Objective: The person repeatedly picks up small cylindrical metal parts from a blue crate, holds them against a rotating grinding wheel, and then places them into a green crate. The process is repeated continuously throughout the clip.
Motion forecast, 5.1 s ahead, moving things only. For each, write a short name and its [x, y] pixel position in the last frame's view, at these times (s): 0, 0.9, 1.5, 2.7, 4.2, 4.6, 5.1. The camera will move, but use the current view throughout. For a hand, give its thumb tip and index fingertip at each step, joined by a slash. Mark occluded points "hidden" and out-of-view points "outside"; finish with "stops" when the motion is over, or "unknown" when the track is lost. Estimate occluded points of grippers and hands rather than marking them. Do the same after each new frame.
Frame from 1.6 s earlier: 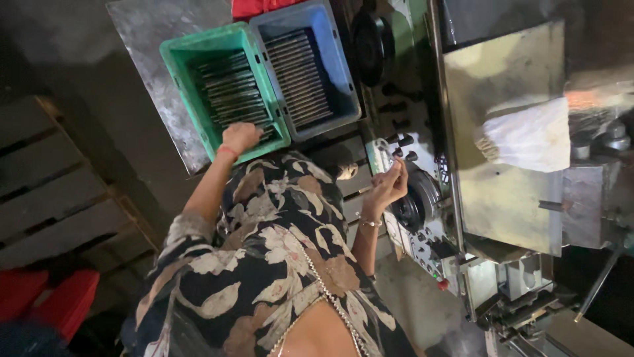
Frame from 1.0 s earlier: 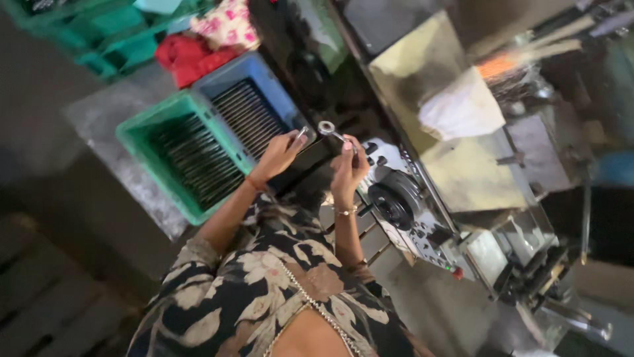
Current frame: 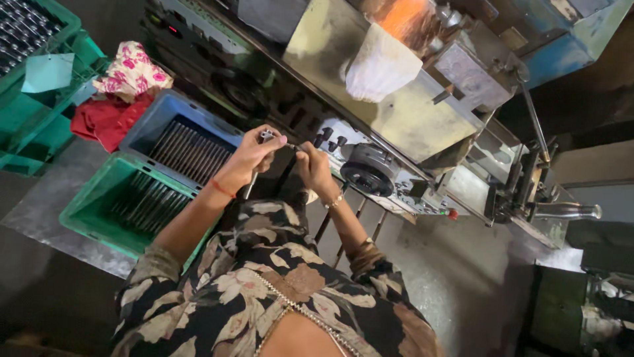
steel rod: [256, 171] [287, 160] [300, 154] [280, 179] [394, 50] [385, 56] [390, 43]
ring-shaped metal screw clamp: [272, 138] [294, 155] [308, 149] [297, 147] hidden hidden [395, 30]
steel tailstock lever: [535, 119] [535, 119] [535, 119] [535, 119] [514, 141] stops
left hand: [284, 138]/[277, 140] [309, 158]/[300, 156] [324, 157]/[317, 155] [302, 149]/[297, 152] [411, 1]/[400, 3] [393, 11]/[389, 14] [395, 11]/[388, 6]
right hand: [297, 151]/[300, 153] [313, 167]/[316, 164] [323, 165]/[326, 163] [309, 172]/[312, 181] [532, 167]/[524, 180] [534, 171]/[524, 187] [527, 176]/[517, 189]

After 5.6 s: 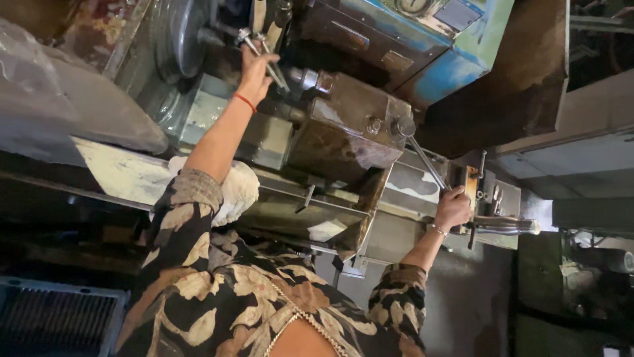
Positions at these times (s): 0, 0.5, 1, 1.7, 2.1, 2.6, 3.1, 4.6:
steel rod: [272, 61] [269, 71] [258, 65] [256, 60] [256, 59] [254, 55] [254, 55] hidden
steel rod: [261, 60] [259, 70] [249, 66] [250, 64] [246, 68] [230, 116] [121, 219] [73, 308]
ring-shaped metal screw clamp: [260, 39] [248, 51] [232, 51] [231, 47] [230, 45] [227, 45] hidden hidden
ring-shaped metal screw clamp: [243, 37] [236, 52] [222, 55] [220, 55] [218, 55] [222, 92] [125, 214] [40, 302]
left hand: [278, 54]/[261, 37] [272, 55]/[256, 42] [259, 49]/[234, 37] [254, 40]/[230, 32] [251, 40]/[229, 36] [242, 101]/[238, 118] [142, 212]/[118, 212] [46, 274]/[59, 288]
right hand: [465, 181]/[458, 196] [465, 182]/[459, 194] [465, 182]/[459, 195] [457, 196]/[452, 206] [457, 218]/[461, 218] [364, 260]/[360, 256] [273, 216]/[266, 221] [56, 298]/[56, 287]

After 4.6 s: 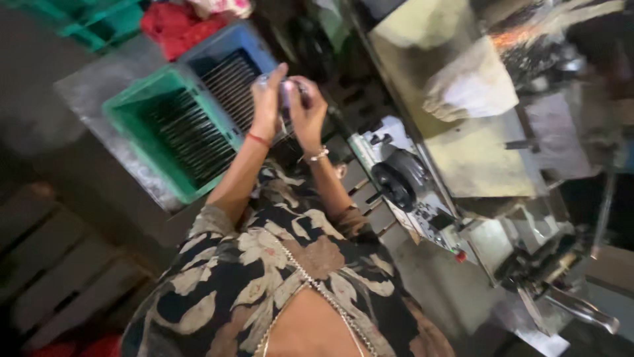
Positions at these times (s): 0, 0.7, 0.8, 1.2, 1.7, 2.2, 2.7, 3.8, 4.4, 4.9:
steel rod: hidden hidden hidden hidden hidden hidden [252, 97] [315, 148] [296, 163] [319, 164]
ring-shaped metal screw clamp: [269, 82] [330, 114] [335, 129] [335, 149] [333, 148] [329, 150] [333, 139] [325, 147] [330, 147] [345, 152]
left hand: [281, 68]/[278, 84] [283, 116]/[281, 117] [259, 122]/[264, 123] [226, 163]/[223, 172] [222, 175]/[213, 175] [220, 163]/[211, 164] [261, 116]/[254, 105] [331, 158]/[327, 139] [339, 154]/[333, 153] [355, 164]/[350, 157]
right hand: [289, 87]/[289, 81] [346, 127]/[346, 122] [353, 140]/[351, 135] [348, 161]/[346, 157] [345, 159]/[343, 155] [341, 161]/[339, 156] [345, 151]/[344, 146] [347, 150]/[336, 154] [332, 170]/[347, 170] [346, 178]/[363, 175]

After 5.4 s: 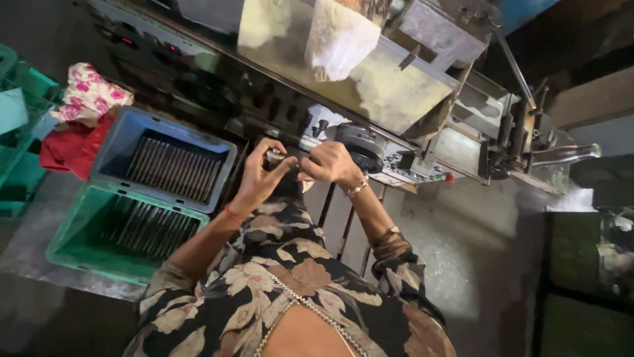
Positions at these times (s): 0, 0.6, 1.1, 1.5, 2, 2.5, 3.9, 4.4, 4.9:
steel rod: [270, 161] [285, 157] [276, 180] [274, 172] [298, 130] outside outside outside outside
ring-shaped metal screw clamp: [277, 155] [292, 153] [292, 152] [290, 146] [324, 102] outside outside outside outside
steel tailstock lever: [515, 69] [515, 69] [515, 69] [515, 69] [515, 69] [512, 57] [509, 62] [504, 67] [516, 65]
left hand: [294, 161]/[283, 153] [307, 160]/[301, 156] [300, 154]/[296, 151] [301, 145]/[295, 148] [330, 104]/[327, 106] outside outside outside outside
right hand: [295, 174]/[308, 162] [304, 173]/[318, 171] [307, 190]/[319, 185] [306, 174]/[301, 178] [334, 127]/[356, 131] [536, 74]/[539, 86] [540, 87]/[530, 99] [527, 99]/[520, 113] [497, 150]/[478, 149]

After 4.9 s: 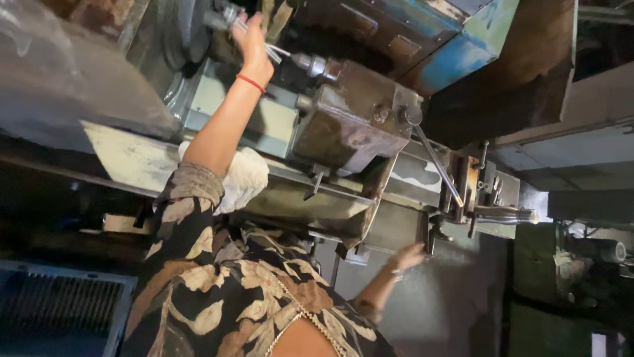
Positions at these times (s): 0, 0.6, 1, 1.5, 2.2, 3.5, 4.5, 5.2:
steel rod: [256, 38] [158, 166] [76, 247] [143, 255] [223, 215] hidden hidden hidden
ring-shaped metal screw clamp: [231, 15] [157, 160] [74, 244] [153, 248] [226, 210] [224, 262] [209, 271] [244, 248]
left hand: [259, 1]/[239, 0] [182, 158]/[182, 165] [99, 231]/[86, 243] [169, 238]/[154, 254] [239, 200]/[237, 205] outside outside [157, 222]/[165, 232]
right hand: [430, 243]/[412, 238] [355, 265]/[340, 261] [187, 228]/[188, 234] [197, 235]/[188, 242] [250, 218]/[251, 210] [242, 276]/[241, 268] [223, 281]/[223, 274] [259, 261]/[259, 252]

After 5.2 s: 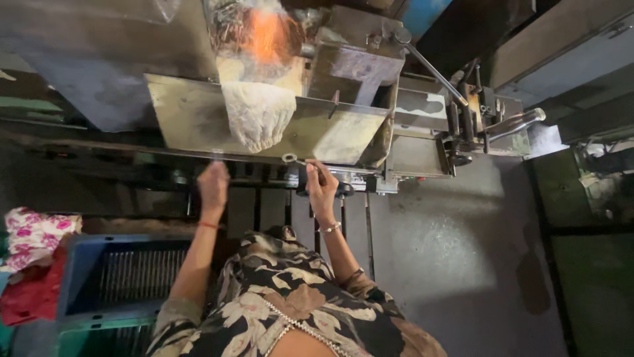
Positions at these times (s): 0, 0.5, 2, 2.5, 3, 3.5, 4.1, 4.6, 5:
steel rod: [216, 169] [296, 158] [275, 194] [278, 179] [287, 164] [285, 168] [270, 190] [300, 101] [280, 43]
ring-shaped metal screw clamp: [295, 160] [303, 151] [301, 165] [287, 151] [292, 161] [290, 161] [280, 162] [323, 76] hidden
left hand: [220, 159]/[225, 173] [307, 159]/[303, 143] [300, 157]/[294, 165] [297, 147]/[294, 152] [310, 164]/[301, 163] [305, 164]/[299, 166] [296, 163]/[286, 165] [324, 70]/[321, 74] outside/[255, 3]
right hand: [310, 166]/[307, 162] [323, 160]/[322, 154] [307, 171]/[316, 167] [310, 161]/[315, 156] [314, 172]/[316, 170] [307, 183]/[315, 187] [299, 183]/[308, 195] [351, 102]/[358, 110] [454, 77]/[458, 92]

